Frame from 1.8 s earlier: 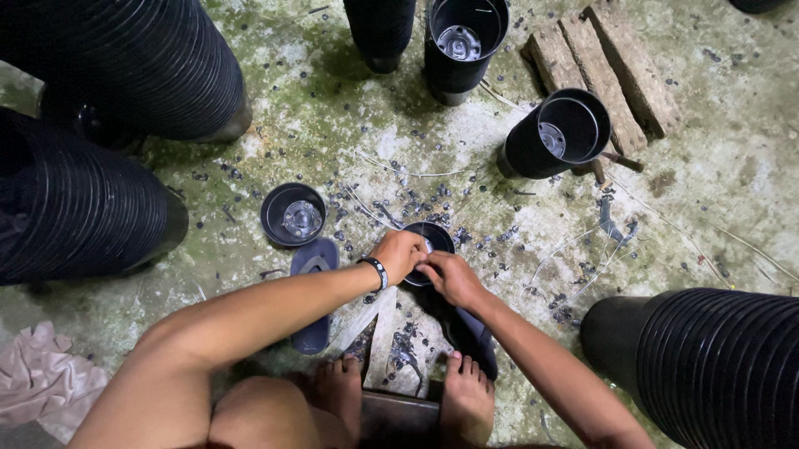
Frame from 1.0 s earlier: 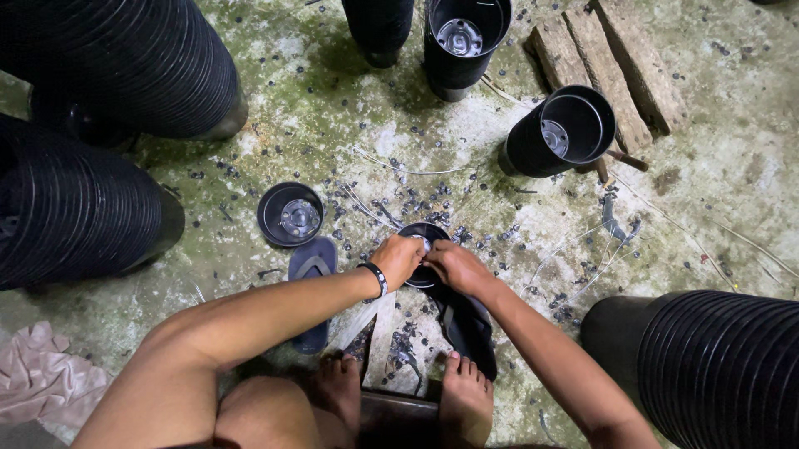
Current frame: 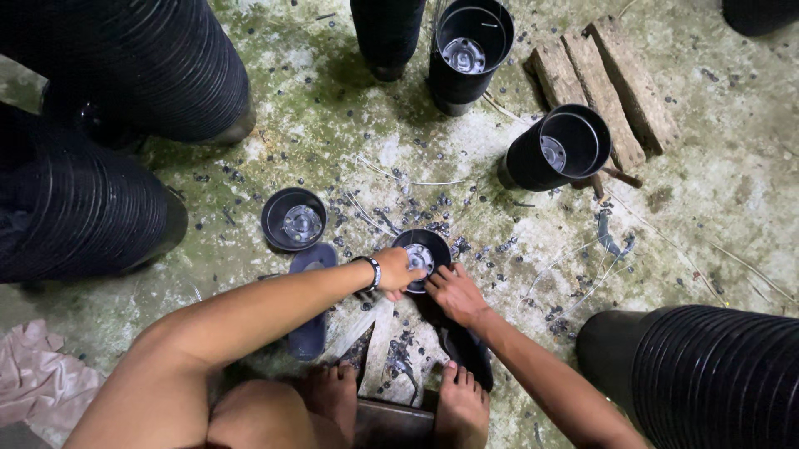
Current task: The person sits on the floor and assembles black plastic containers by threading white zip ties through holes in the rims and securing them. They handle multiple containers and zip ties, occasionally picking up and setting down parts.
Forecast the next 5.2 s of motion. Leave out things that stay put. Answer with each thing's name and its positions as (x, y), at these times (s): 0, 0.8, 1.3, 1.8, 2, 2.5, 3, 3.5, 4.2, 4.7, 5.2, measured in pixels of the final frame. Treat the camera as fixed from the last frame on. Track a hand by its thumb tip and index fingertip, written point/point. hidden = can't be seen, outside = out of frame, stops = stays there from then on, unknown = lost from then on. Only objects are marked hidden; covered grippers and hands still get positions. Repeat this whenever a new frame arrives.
small black plastic pot: (421, 259) (487, 25) (478, 35) stops
thin white wire ties: hidden hidden hidden (390, 241) (388, 242) (400, 235) (417, 216) (421, 231) (421, 217) (394, 176) (398, 170)
left hand: (425, 273)/(401, 289) (396, 283)/(389, 289) (367, 283)/(366, 281) (371, 295)/(365, 287) (373, 301)/(369, 292) (408, 232)/(412, 232) (423, 229)/(429, 232) (420, 217)/(425, 221) (430, 216)/(433, 218) (381, 141)/(387, 142) (378, 124)/(386, 125)
right hand: (440, 298)/(432, 287) (501, 79)/(487, 69) (472, 89)/(473, 60) (437, 254)/(429, 240) (433, 254)/(427, 236) (414, 253)/(414, 254) (440, 265)/(439, 264) (438, 272)/(442, 253) (437, 245)/(437, 247) (446, 272)/(447, 273) (450, 285)/(451, 284)

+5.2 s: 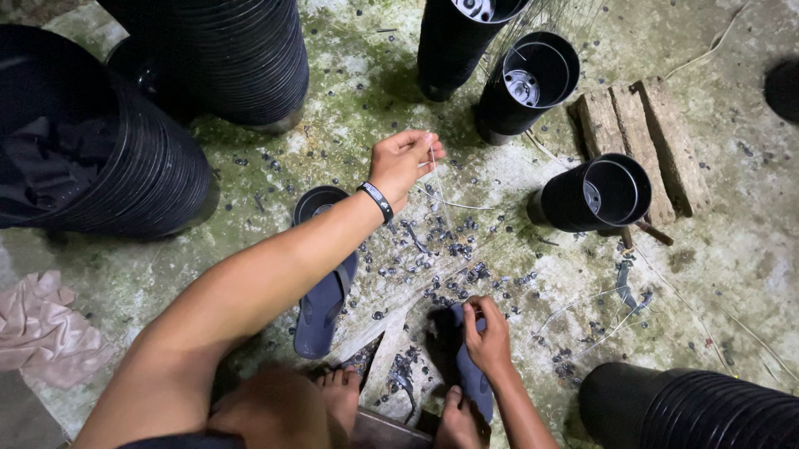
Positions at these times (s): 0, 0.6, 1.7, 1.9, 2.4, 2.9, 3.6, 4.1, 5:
thin white wire ties: (437, 185) (482, 231) (534, 253) (544, 270) (555, 266) (565, 265) (559, 286) (742, 217) (568, 239)
left hand: (428, 138)/(434, 140) (466, 162)/(471, 172) (474, 237)/(471, 246) (487, 256)/(480, 265) (493, 261)/(481, 277) (502, 260)/(496, 283) (484, 320)/(471, 329) (466, 260)/(506, 248) (565, 230)/(571, 223)
right hand: (467, 306)/(468, 305) (507, 289)/(499, 280) (616, 282)/(612, 296) (613, 274)/(615, 292) (623, 251)/(627, 272) (652, 236)/(644, 247) (631, 244)/(625, 253) (763, 198)/(797, 251) (570, 257)/(570, 231)

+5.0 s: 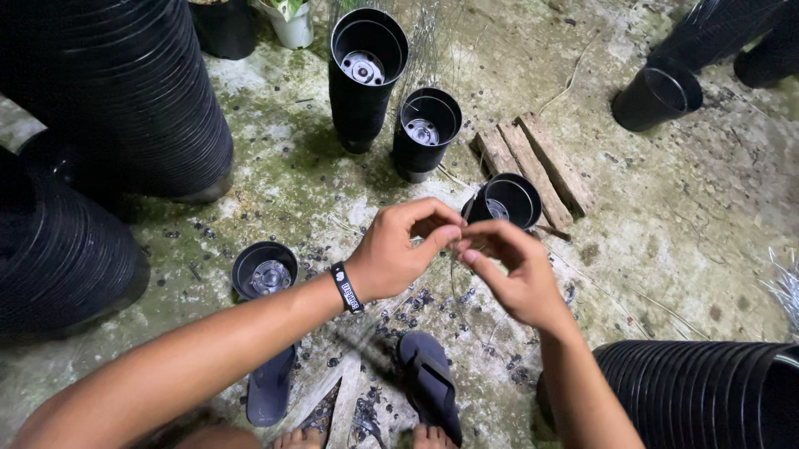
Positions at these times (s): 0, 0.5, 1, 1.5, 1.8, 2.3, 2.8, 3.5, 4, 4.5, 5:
thin white wire ties: (462, 239) (462, 241) (464, 243) (477, 245) (481, 255) (482, 260) (486, 252) (487, 257) (486, 277) (487, 273) (482, 279)
left hand: (454, 231)/(459, 225) (453, 222)/(460, 217) (462, 233)/(460, 232) (462, 240)/(466, 243) (466, 247)/(470, 255) (471, 260)/(476, 265) (471, 267)/(463, 243) (470, 272)/(480, 251) (480, 291)/(479, 275) (480, 280)/(472, 279) (477, 286)/(472, 283)
right hand: (469, 254)/(465, 234) (466, 259)/(463, 253) (466, 269)/(463, 268) (486, 271)/(482, 268) (496, 271)/(494, 269) (490, 273)/(483, 260) (495, 259)/(490, 253) (496, 269)/(491, 264) (501, 287)/(496, 280) (501, 282)/(498, 272) (490, 283)/(494, 279)

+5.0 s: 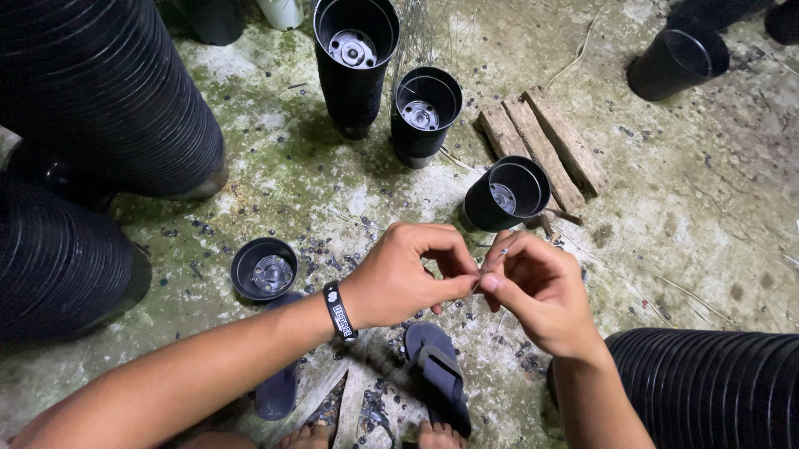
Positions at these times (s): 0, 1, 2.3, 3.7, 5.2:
thin white wire ties: (481, 274) (488, 270) (482, 255) (476, 243) (472, 250)
left hand: (475, 283)/(470, 280) (483, 288)/(482, 271) (476, 266)/(469, 264) (470, 246)/(472, 244) (458, 249)/(453, 254)
right hand: (489, 278)/(494, 274) (494, 269)/(498, 269) (499, 262)/(496, 268) (482, 258)/(481, 249) (481, 260)/(486, 257)

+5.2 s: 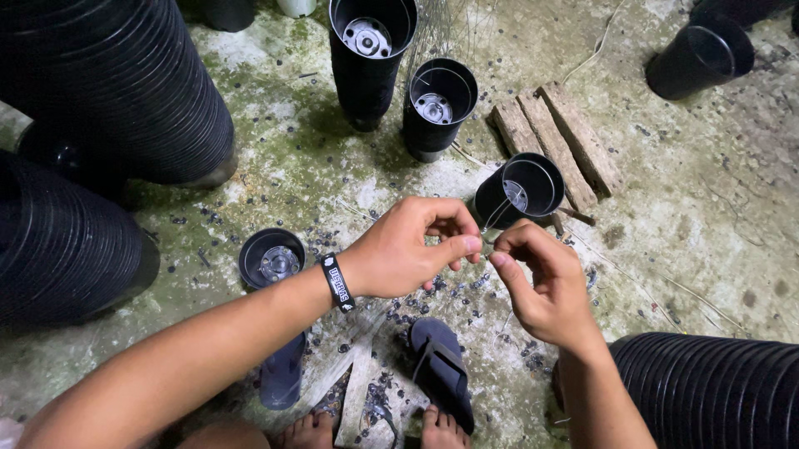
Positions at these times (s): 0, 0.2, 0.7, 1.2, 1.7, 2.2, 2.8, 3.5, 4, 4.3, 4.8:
thin white wire ties: (486, 247) (489, 247) (481, 239) (448, 182) (407, 155) (359, 128) (467, 213) (535, 214) (524, 213) (511, 215) (535, 206)
left hand: (471, 245)/(466, 251) (480, 245)/(476, 253) (474, 236)/(476, 235) (402, 134)/(403, 137) (361, 103)/(362, 108) (349, 88)/(352, 96) (454, 207)/(466, 202) (428, 260)/(444, 276) (424, 261)/(414, 283) (401, 236)/(379, 230) (371, 226)/(361, 241)
right hand: (495, 258)/(500, 255) (501, 254)/(507, 253) (481, 258)/(486, 257) (490, 272)/(489, 287) (485, 290)/(490, 302) (451, 280)/(459, 288) (476, 242)/(479, 203) (603, 197)/(596, 196) (618, 193)/(612, 197) (588, 201)/(579, 207) (568, 199)/(562, 205)

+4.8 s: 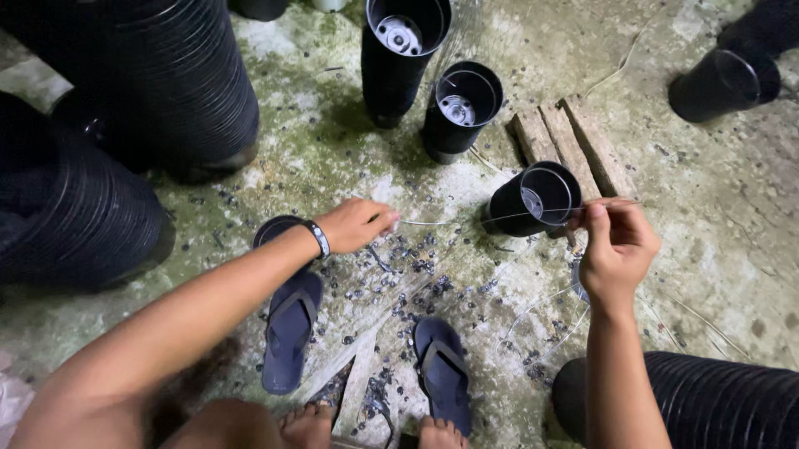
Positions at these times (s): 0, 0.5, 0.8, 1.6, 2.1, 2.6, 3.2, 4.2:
small black plastic pot: (282, 238) (285, 239) (287, 236) (370, 254) (404, 248) (381, 233) (399, 330) (392, 313)
thin white wire ties: (562, 211) (516, 220) (512, 233) (569, 219) (432, 263) (487, 236) (490, 234) (449, 281)
left hand: (394, 218)/(382, 233) (304, 274)/(305, 275) (301, 263)/(303, 263) (348, 228)/(358, 230) (376, 218)/(385, 220) (393, 259)/(398, 251) (407, 277)/(411, 282) (387, 234)/(397, 245)
right hand: (596, 206)/(590, 212) (530, 216)/(529, 221) (520, 223)/(519, 227) (606, 219)/(599, 231) (441, 260)/(439, 270) (486, 235)/(484, 240) (491, 229)/(491, 239) (473, 285)/(464, 299)

